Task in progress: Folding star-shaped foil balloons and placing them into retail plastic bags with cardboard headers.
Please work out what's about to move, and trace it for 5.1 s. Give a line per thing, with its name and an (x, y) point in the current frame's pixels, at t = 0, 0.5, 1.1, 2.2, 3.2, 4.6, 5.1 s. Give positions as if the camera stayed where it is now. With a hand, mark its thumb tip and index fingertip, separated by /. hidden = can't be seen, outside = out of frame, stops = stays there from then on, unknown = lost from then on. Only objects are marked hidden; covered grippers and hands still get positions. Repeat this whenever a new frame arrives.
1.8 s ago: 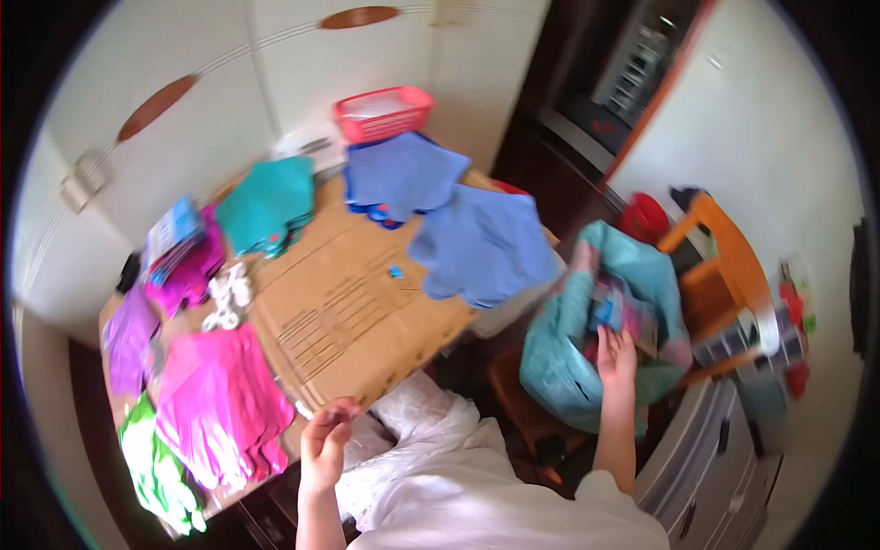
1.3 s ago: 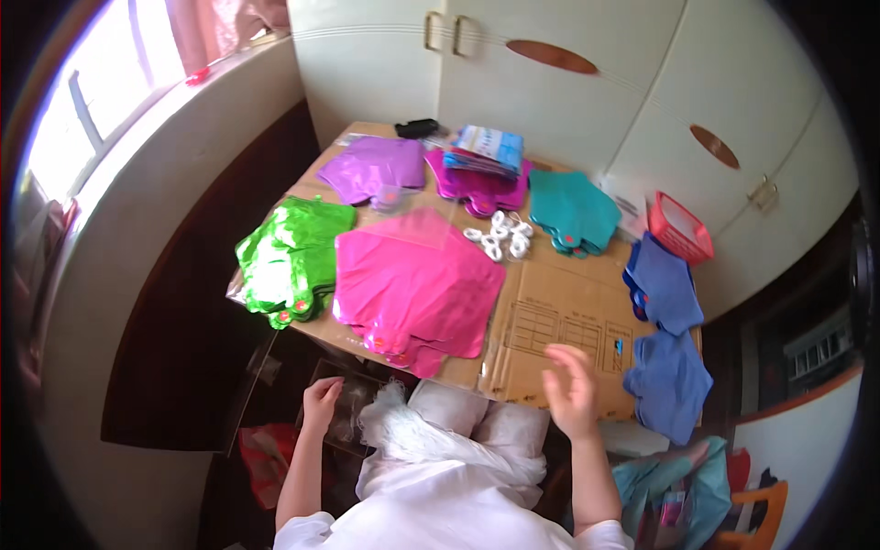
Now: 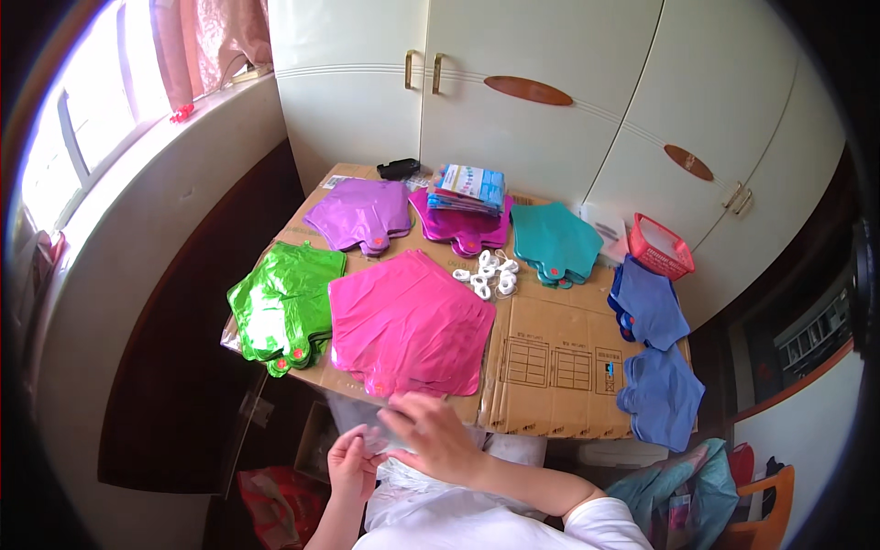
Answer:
clear plastic bag: (360, 421) (320, 439) (345, 450) hidden hidden hidden hidden
clear plastic bag: (470, 184) (470, 184) (462, 190) (532, 352) (534, 335) (543, 317) (538, 315)
cardboard backing card with blue barcode strip: (470, 184) (470, 184) (463, 190) (532, 353) (534, 337) (543, 321) (540, 319)
bunch of pink and green star foil balloons: hidden hidden (462, 189) (534, 360) (539, 340) (548, 328) (545, 326)
left hand: (355, 440)/(361, 426) (315, 457)/(318, 450) (347, 466)/(338, 465) (542, 332)/(537, 295) (543, 292)/(538, 295) (537, 272)/(533, 282) (531, 266)/(531, 280)
right hand: (398, 443)/(391, 405) (432, 357)/(420, 341) (493, 188)/(497, 183) (559, 379)/(573, 345) (573, 363)/(569, 361) (577, 344)/(572, 352) (575, 343)/(575, 344)

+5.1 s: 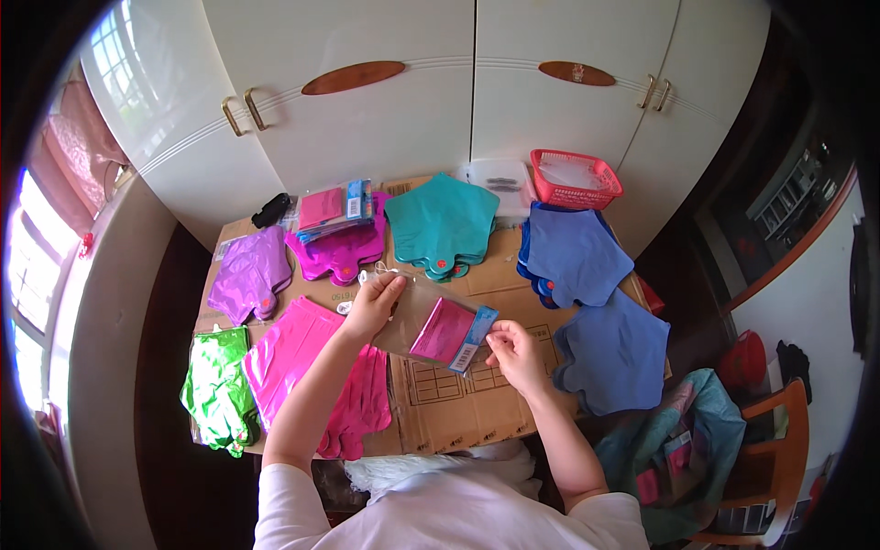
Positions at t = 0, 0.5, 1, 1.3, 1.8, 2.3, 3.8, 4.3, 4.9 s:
clear plastic bag: (432, 323) (436, 328) (430, 322) (409, 235) (394, 224) (234, 450) hidden hidden hidden
cardboard backing card with blue barcode strip: (436, 326) (440, 332) (449, 343) (480, 344) (473, 363) (479, 359) (469, 353) (478, 357) (486, 339)
bunch of pink and green star foil balloons: (444, 331) (446, 337) (458, 352) (485, 352) (475, 371) (482, 370) (432, 427) (386, 371) (422, 366)
thin white straw: hidden hidden (477, 320) (510, 326) (505, 349) (508, 325) (514, 343) stops
left hand: (403, 276)/(411, 289) (404, 274)/(407, 288) (402, 264)/(397, 278) (370, 206)/(367, 218) (354, 202)/(350, 213) (207, 431)/(205, 428) (416, 417)/(436, 408) (367, 380)/(362, 370) (412, 381)/(402, 369)
right hand: (486, 336)/(488, 334) (485, 339)/(483, 339) (495, 340)/(496, 349) (522, 345)/(522, 355) (503, 386)/(527, 365) (508, 350)/(518, 330) (457, 419)/(455, 400) (486, 401)/(481, 362) (464, 389)/(484, 331)

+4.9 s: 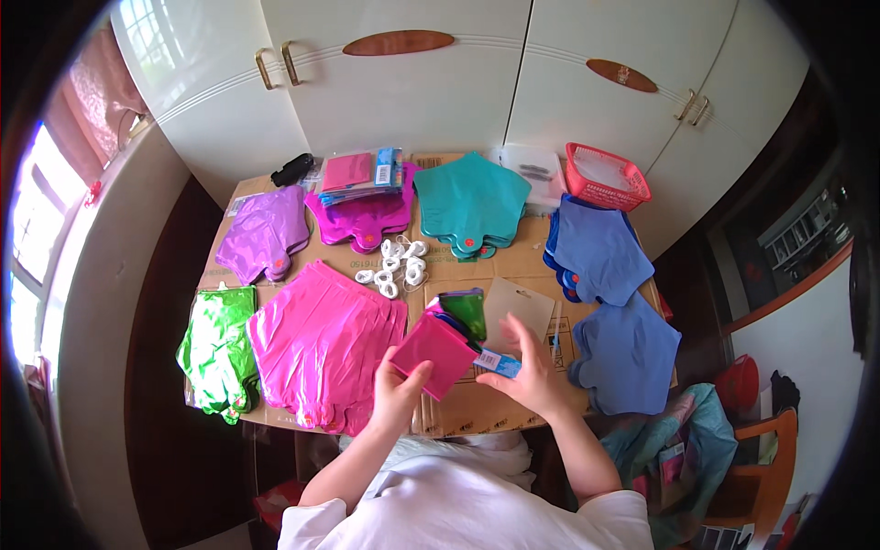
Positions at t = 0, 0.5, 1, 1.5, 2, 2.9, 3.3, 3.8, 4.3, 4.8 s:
cardboard backing card with blue barcode strip: (513, 324) (509, 327) (521, 278) stops
bunch of pink and green star foil balloons: (440, 345) (401, 341) (448, 348) (477, 348) (478, 338) (475, 343) (460, 340) (462, 345) (471, 344) (470, 346)
left hand: (428, 360)/(418, 346) (387, 361)/(379, 343) (434, 368)/(426, 351) (450, 371)/(455, 323) (444, 415)/(450, 403) (472, 384)/(446, 331) (430, 345)/(409, 310) (408, 332)/(399, 322) (409, 334)/(399, 322) (409, 313)/(393, 302)
right hand: (481, 374)/(508, 316) (502, 378)/(505, 344) (502, 332)/(506, 300) (491, 326)/(495, 334) (494, 291)/(498, 295) (502, 350)/(518, 322) (446, 374)/(447, 337) (509, 352)/(527, 302) (470, 328)/(467, 307) (461, 326)/(455, 295)

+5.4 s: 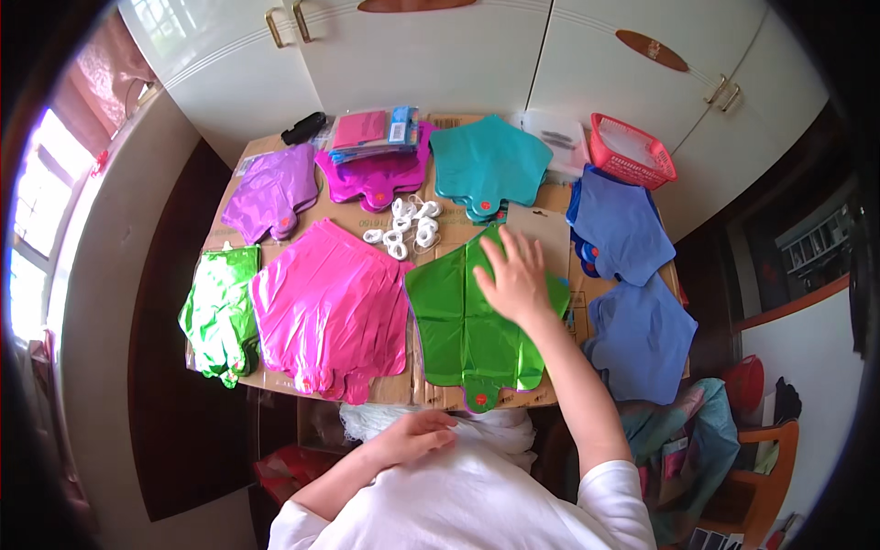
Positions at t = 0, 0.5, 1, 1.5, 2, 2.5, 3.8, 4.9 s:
bunch of pink and green star foil balloons: (478, 316) (468, 339) (467, 340) (469, 345) (467, 352) (468, 351) (473, 346) (488, 343)
left hand: (449, 436)/(455, 426) (476, 408)/(495, 411) (474, 405)/(485, 412) (468, 409)/(482, 421) (463, 406)/(480, 421) (463, 407)/(479, 419) (432, 361)/(420, 347) (434, 403)/(426, 394)
right hand: (480, 269)/(487, 238) (497, 275)/(492, 251) (508, 265)/(505, 243) (522, 249)/(520, 230) (466, 253)/(476, 256) (455, 266)/(469, 264) (455, 335)/(444, 304) (449, 364)/(452, 309)

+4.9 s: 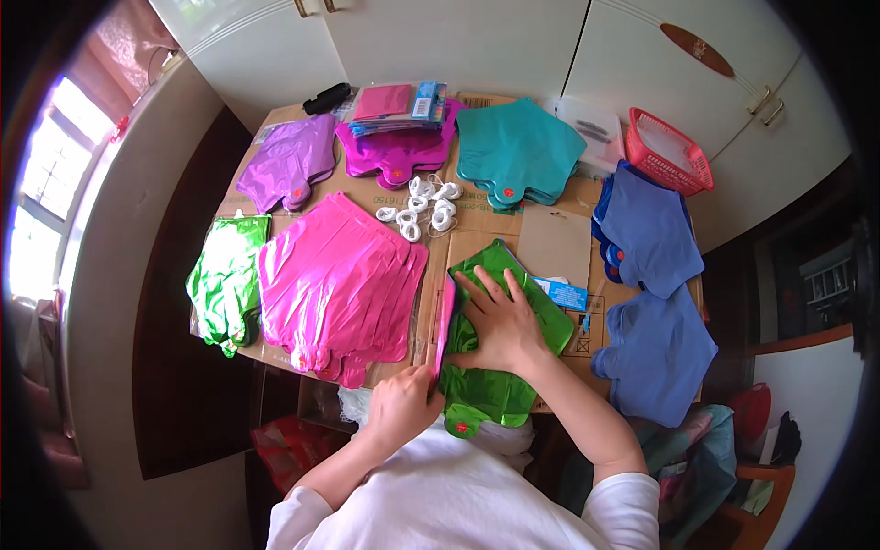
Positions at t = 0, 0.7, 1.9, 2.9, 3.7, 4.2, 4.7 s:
bunch of pink and green star foil balloons: (495, 340) (498, 339) (497, 341) (499, 333) (499, 337) (498, 319) (498, 317)
left hand: (432, 396)/(424, 386) (468, 398)/(457, 393) (458, 383)/(473, 316) (461, 321)/(470, 270) (460, 398)/(497, 317) (475, 383)/(493, 295) unknown
right hand: (452, 357)/(462, 299) (485, 324)/(476, 297) (491, 310)/(497, 309) (472, 366)/(476, 340) (532, 325)/(559, 299) (544, 281)/(552, 275) (526, 329)/(556, 301)

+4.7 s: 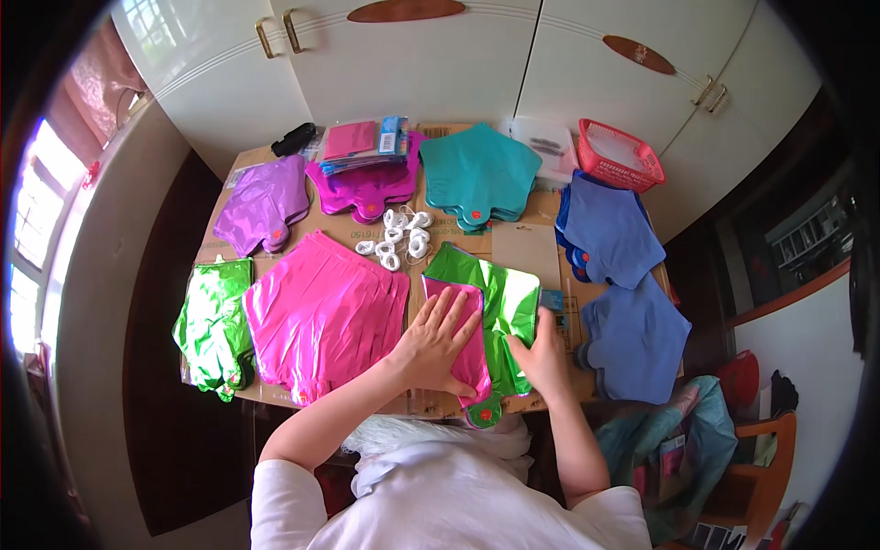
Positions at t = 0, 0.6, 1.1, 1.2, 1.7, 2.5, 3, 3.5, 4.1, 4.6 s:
bunch of pink and green star foil balloons: (481, 330) (467, 332) (463, 330) (463, 330) (464, 330) (464, 330) (470, 336) (473, 338) (470, 338) (467, 334)
right hand: (509, 337)/(533, 308) (477, 357)/(479, 321) (473, 355)/(474, 327) (472, 357)/(473, 331) (470, 359)/(468, 334) (466, 364)/(466, 335) (482, 394)/(484, 365) (494, 322)/(490, 310) (505, 398)/(501, 382) (477, 363)/(469, 349)

